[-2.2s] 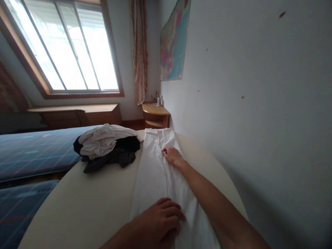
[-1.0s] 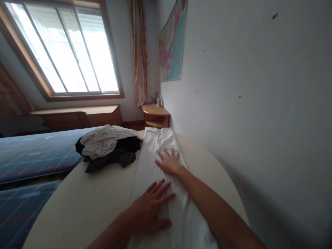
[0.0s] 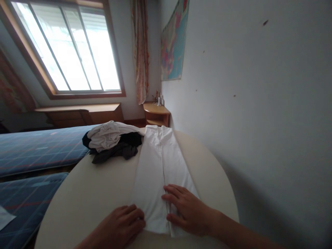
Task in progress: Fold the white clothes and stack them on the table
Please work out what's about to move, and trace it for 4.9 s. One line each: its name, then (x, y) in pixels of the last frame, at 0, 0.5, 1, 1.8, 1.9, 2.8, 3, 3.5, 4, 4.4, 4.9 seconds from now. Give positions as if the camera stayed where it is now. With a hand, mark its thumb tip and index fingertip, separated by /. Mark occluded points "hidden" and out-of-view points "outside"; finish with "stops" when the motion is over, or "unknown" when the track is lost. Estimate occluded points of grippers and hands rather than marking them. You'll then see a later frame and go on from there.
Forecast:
white trousers: (163, 170) (163, 170) (163, 171) (163, 170) (163, 170) (166, 179) (166, 181) (166, 180) (167, 174) (166, 170) (166, 170)
left hand: (141, 225)/(144, 228) (137, 229)/(140, 231) (146, 237)/(146, 234) (160, 243)/(169, 225) (159, 242)/(162, 226) outside (158, 200)/(167, 186) (161, 205)/(166, 190) (168, 183)/(172, 168) stops
right hand: (168, 218)/(161, 199) (166, 208)/(165, 211) (166, 209)/(165, 211) (171, 210)/(164, 202) (176, 231)/(170, 209) outside (174, 200)/(165, 184) (176, 209)/(169, 190) (170, 140)/(166, 139) (165, 138)/(164, 137) (164, 139)/(163, 136)

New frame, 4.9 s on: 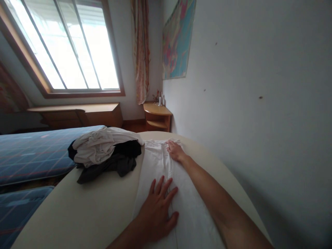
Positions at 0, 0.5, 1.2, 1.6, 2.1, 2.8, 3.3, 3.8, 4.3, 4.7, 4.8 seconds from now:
white trousers: (171, 190) (170, 190) (167, 186) (169, 187) (171, 190) (171, 191) (171, 193) (172, 191) (172, 188) (174, 193) (174, 196)
left hand: (175, 215)/(178, 190) (176, 216)/(179, 190) (178, 217)/(179, 188) (177, 216)/(177, 188) (176, 215)/(176, 187) (176, 214)/(176, 186) (166, 197)/(170, 181) (163, 186)/(163, 171) (163, 174)/(162, 162) (169, 197)/(168, 181) (171, 220)/(172, 196)
right hand: (167, 148)/(165, 143) (157, 144)/(158, 141) (149, 145)/(146, 143) (156, 144)/(157, 144) (172, 143)/(171, 140) (174, 147)/(173, 145) (166, 165)/(168, 156) (168, 156)/(168, 152) (167, 166)/(171, 156) (171, 182)/(171, 170) (173, 199)/(172, 182)

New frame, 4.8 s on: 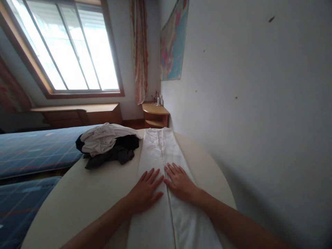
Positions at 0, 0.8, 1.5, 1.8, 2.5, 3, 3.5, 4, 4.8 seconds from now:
white trousers: (165, 178) (166, 193) (167, 192) (168, 196) (168, 197) (167, 198) (168, 189) (164, 168) (163, 166)
left hand: (162, 194)/(164, 178) outside outside outside outside outside (131, 175)/(137, 176) (143, 142)/(148, 143) (149, 160)/(149, 154)
right hand: (164, 179)/(164, 168) outside/(167, 246) outside outside outside outside (202, 182)/(199, 185) (177, 145)/(176, 147) (175, 158)/(173, 151)

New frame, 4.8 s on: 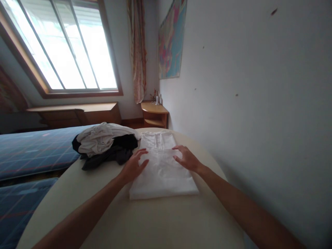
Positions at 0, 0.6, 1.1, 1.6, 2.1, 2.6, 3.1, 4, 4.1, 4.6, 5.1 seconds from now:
white trousers: (162, 166) (163, 179) (163, 205) (165, 202) (163, 202) (163, 201) (163, 201) (163, 183) stops
left hand: (148, 160)/(148, 153) (139, 226)/(146, 225) (152, 189)/(156, 183) (157, 184)/(158, 179) (154, 184)/(153, 181) (151, 181)/(148, 180) (151, 180)/(151, 180) (142, 142)/(142, 139) (142, 142)/(142, 139) (139, 146)/(140, 142) (144, 150)/(145, 145)
right hand: (175, 157)/(172, 150) (185, 222)/(179, 221) (169, 188)/(167, 182) (169, 183)/(168, 180) (167, 180)/(165, 178) (163, 179)/(160, 176) (160, 181)/(158, 177) (161, 141)/(160, 141) (160, 141)/(159, 140) (171, 144)/(167, 140) (168, 145)/(168, 144)

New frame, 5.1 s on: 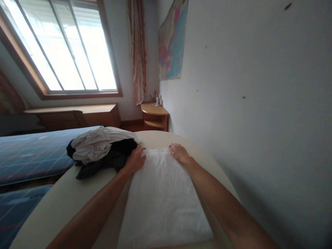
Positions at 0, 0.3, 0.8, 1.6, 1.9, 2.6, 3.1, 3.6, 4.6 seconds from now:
white trousers: (162, 192) (163, 192) (162, 191) (162, 190) (163, 205) (164, 204) (165, 199) (163, 192) (162, 212)
left hand: (144, 156)/(145, 150) (137, 152)/(140, 147) (151, 163)/(151, 156) outside/(158, 213) outside unknown
right hand: (170, 150)/(169, 148) (176, 148)/(173, 145) (162, 162)/(163, 154) (169, 241)/(160, 204) outside/(165, 237) (171, 163)/(171, 154) (174, 156)/(174, 153) (178, 151)/(181, 148) (203, 233)/(195, 227)

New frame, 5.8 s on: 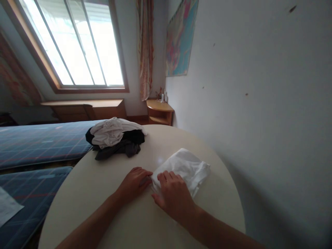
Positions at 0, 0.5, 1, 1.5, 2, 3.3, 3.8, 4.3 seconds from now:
white trousers: (180, 178) (180, 179) (180, 179) (180, 179) (179, 182) (180, 172) (183, 151) (183, 149)
left hand: (150, 180)/(152, 176) (153, 181)/(154, 176) (147, 179)/(153, 174) (144, 179)/(156, 173) (156, 205)/(169, 198) (150, 178)/(157, 174) (144, 175)/(149, 169) (149, 182)/(151, 168)
right hand: (156, 193)/(159, 182) (160, 184)/(159, 184) (162, 189)/(155, 185) (158, 188)/(155, 184) (171, 163)/(170, 154) (175, 188)/(169, 172) (167, 153)/(172, 145) (172, 154)/(168, 149)

